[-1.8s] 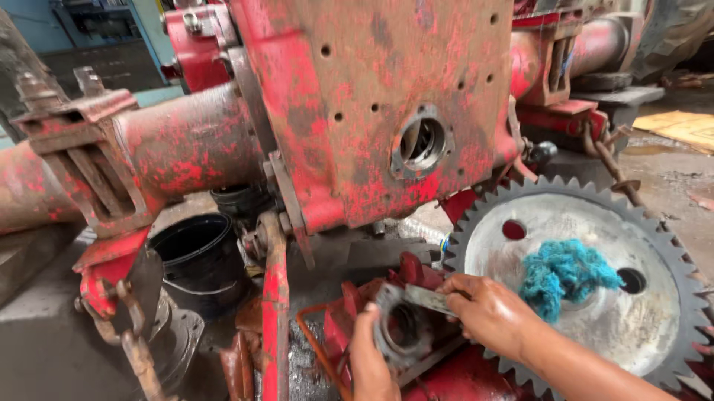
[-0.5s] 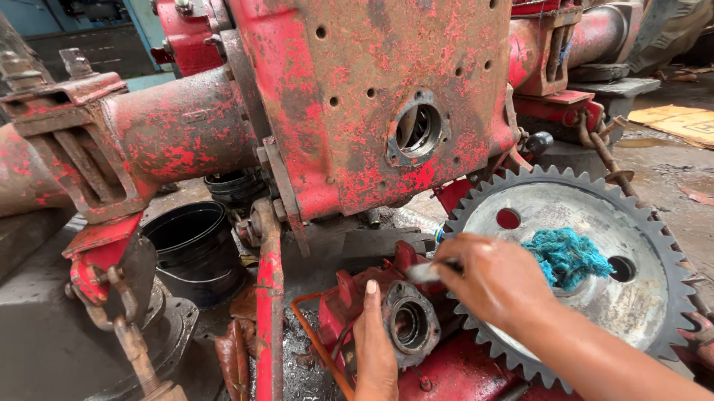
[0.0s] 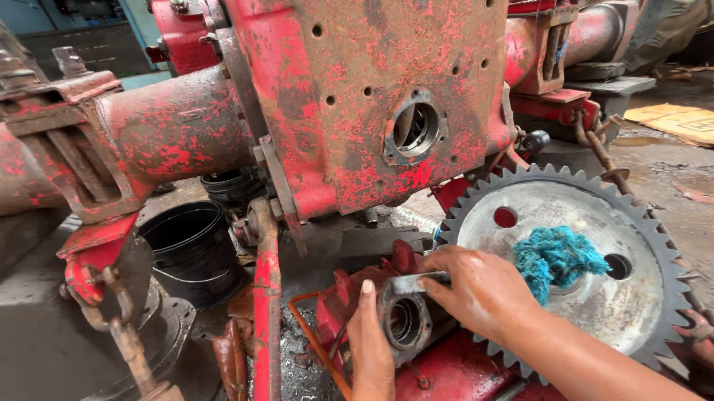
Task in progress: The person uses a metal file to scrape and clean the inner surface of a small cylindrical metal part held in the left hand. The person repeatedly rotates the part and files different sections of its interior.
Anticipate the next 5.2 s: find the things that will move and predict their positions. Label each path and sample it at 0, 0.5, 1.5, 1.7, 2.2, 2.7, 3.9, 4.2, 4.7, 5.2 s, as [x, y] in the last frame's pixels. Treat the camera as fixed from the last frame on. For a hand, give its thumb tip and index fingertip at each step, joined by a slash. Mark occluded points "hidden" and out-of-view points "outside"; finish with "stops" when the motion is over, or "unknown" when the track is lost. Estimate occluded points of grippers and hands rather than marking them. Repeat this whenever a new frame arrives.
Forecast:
round flanged metal housing: [404, 321] [387, 314] [401, 321] [402, 320] [384, 312] [379, 312] [383, 311] [383, 310] [385, 311] [389, 314]
flat metal file: [419, 281] [423, 280] [405, 282] [415, 269] [423, 285] [432, 297] [412, 303] [414, 301] [410, 310] [407, 305]
left hand: [362, 287]/[392, 289] [352, 293]/[377, 287] [361, 291]/[388, 286] [366, 294]/[394, 290] [345, 295]/[371, 284] [342, 296]/[368, 285] [345, 290]/[364, 282] [348, 291]/[367, 284] stops
right hand: [423, 285]/[423, 268] [424, 281]/[430, 269] [410, 281]/[420, 279] [419, 271]/[425, 267] [430, 284]/[443, 280] [436, 292]/[441, 287] [420, 321]/[422, 296] [421, 320]/[425, 301] [421, 325]/[423, 298] [423, 316]/[422, 297]

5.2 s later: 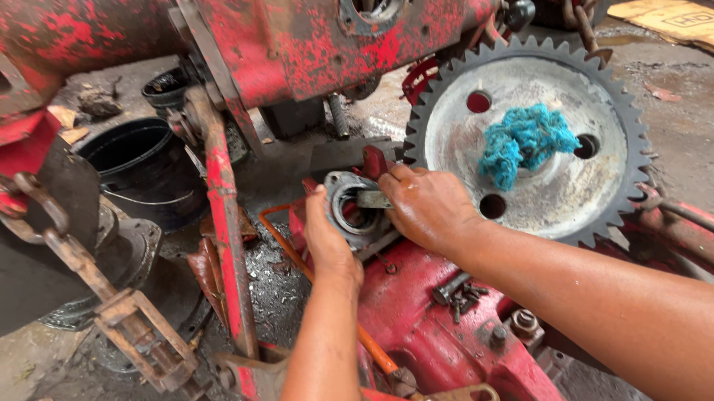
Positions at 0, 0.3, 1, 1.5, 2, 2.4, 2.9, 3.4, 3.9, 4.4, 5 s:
round flanged metal housing: [357, 209] [347, 208] [345, 206] [347, 207] [339, 208] [343, 205] [349, 206] [349, 204] [351, 206] [350, 206] [340, 208]
flat metal file: [376, 199] [388, 177] [390, 185] [390, 192] [390, 199] [394, 183] [390, 191] [404, 178] [397, 186] [410, 167] [404, 167]
left hand: [316, 189]/[337, 182] [306, 191]/[329, 184] [302, 191]/[325, 184] [304, 191]/[328, 183] [295, 197]/[319, 184] [299, 194]/[324, 182] [308, 190]/[332, 183] [308, 190]/[330, 184] [310, 190]/[334, 183] [307, 192]/[332, 183] [295, 198]/[322, 180]
right hand: [392, 210]/[391, 191] [397, 194]/[395, 172] [396, 190]/[396, 178] [388, 195]/[395, 193] [388, 184]/[384, 199] [381, 199]/[390, 172] [380, 202]/[390, 182] [398, 191]/[401, 170] [389, 202]/[395, 185] [392, 176]/[410, 165] [394, 179]/[388, 168]

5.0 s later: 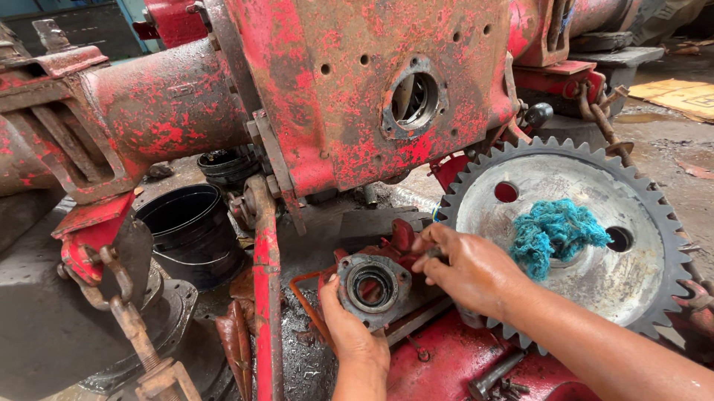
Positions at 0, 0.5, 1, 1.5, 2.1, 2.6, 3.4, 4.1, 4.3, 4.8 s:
round flanged metal housing: [373, 288] [375, 290] [375, 292] [394, 279] [400, 280] [390, 285] [392, 281] [386, 283] [390, 280] [382, 278]
flat metal file: [435, 253] hidden hidden hidden hidden hidden [413, 261] [408, 250] [410, 248] [431, 242]
left hand: [331, 278]/[357, 260] [342, 277]/[360, 271] [344, 279]/[360, 274] [391, 267]/[390, 256] [398, 276]/[393, 258] [372, 272]/[387, 268] [389, 267]/[381, 254] [383, 277]/[374, 260] [385, 271]/[377, 255] [357, 263]/[373, 256]
right hand: [426, 266]/[419, 253] [430, 307]/[417, 264] [427, 298]/[424, 298] [413, 280]/[405, 218] [420, 292]/[409, 246] [422, 270]/[414, 247] [425, 272]/[428, 238] [418, 238]/[413, 231] [411, 255]/[419, 262] [429, 257]/[436, 263]

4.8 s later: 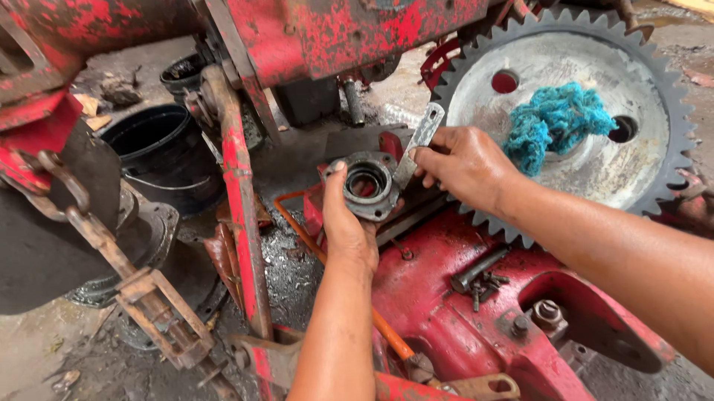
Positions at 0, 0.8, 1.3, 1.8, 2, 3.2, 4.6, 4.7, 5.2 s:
round flanged metal housing: [366, 186] [366, 189] [365, 190] [363, 190] [364, 190] [381, 207] [373, 199] [376, 195] [393, 198]
flat metal file: [418, 145] [416, 150] [401, 166] [397, 169] [408, 163] [409, 166] [419, 140] [423, 123] [422, 138]
left hand: [338, 170]/[356, 163] [341, 181]/[348, 172] [333, 177]/[358, 167] [329, 185]/[347, 174] [329, 185]/[346, 173] [356, 181]/[376, 182] [338, 181]/[353, 178] [339, 173]/[364, 172] [330, 171]/[375, 169]
right hand: [416, 159]/[424, 169] [409, 166]/[423, 179] [399, 173]/[406, 185] [395, 179]/[406, 194] [395, 178]/[407, 191] [407, 172]/[419, 182] [407, 153]/[418, 165] [413, 140]/[421, 158] [409, 146]/[420, 168]

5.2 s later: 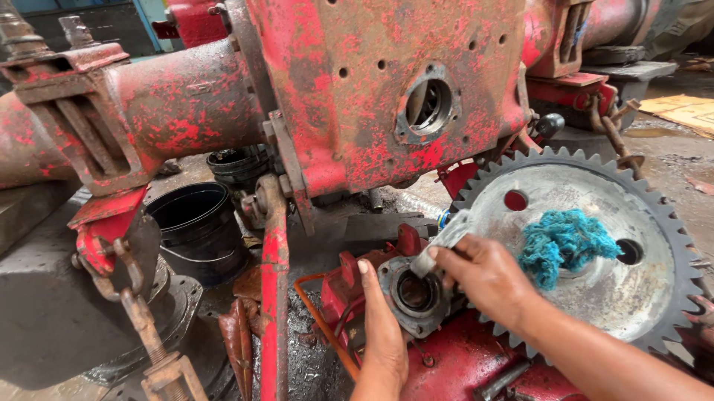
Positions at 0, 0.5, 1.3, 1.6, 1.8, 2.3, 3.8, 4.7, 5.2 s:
round flanged metal housing: [414, 295] [421, 301] [416, 302] [413, 302] [418, 298] [394, 277] [404, 275] [399, 292] [416, 277]
flat metal file: [442, 243] [423, 253] [417, 265] [412, 281] [437, 242] [430, 261] [412, 194] [427, 241] [439, 227]
left hand: [359, 267]/[397, 263] [371, 266]/[406, 265] [365, 266]/[384, 264] [362, 265]/[403, 265] [365, 265]/[385, 263] [355, 270]/[377, 253] [373, 261]/[385, 257] [377, 278]/[385, 272] [393, 255]/[399, 252]
right hand: [430, 251]/[439, 269] [418, 263]/[430, 277] [410, 278]/[427, 290] [407, 295]/[422, 304] [429, 254]/[435, 264] [424, 258]/[427, 266] [405, 206]/[414, 221] [424, 250]/[433, 263] [429, 236]/[425, 239]

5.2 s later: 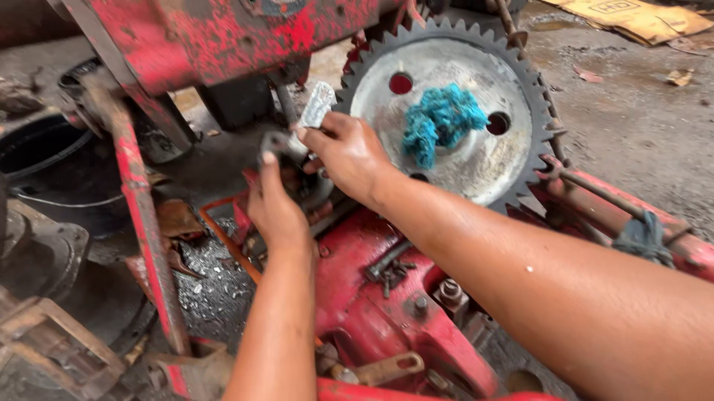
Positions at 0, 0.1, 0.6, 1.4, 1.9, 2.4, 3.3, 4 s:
round flanged metal housing: [295, 175] [294, 176] [304, 183] [301, 180] [302, 183] [304, 187] [307, 180] [300, 184]
flat metal file: [311, 118] [314, 106] [306, 126] [293, 133] [303, 126] [296, 135] [313, 119] [295, 132]
left hand: [260, 152]/[276, 152] [264, 160]/[280, 161] [271, 163]/[292, 170] [243, 159]/[293, 162] [249, 159]/[291, 163] [253, 161]/[291, 164] [248, 161]/[291, 164] [254, 165]/[287, 162]
right hand: [299, 128]/[300, 135] [306, 118]/[303, 123] [303, 135]/[306, 143] [298, 145]/[304, 151] [302, 138]/[308, 145] [296, 148]/[303, 153] [296, 136]/[305, 144] [297, 145]/[311, 153]

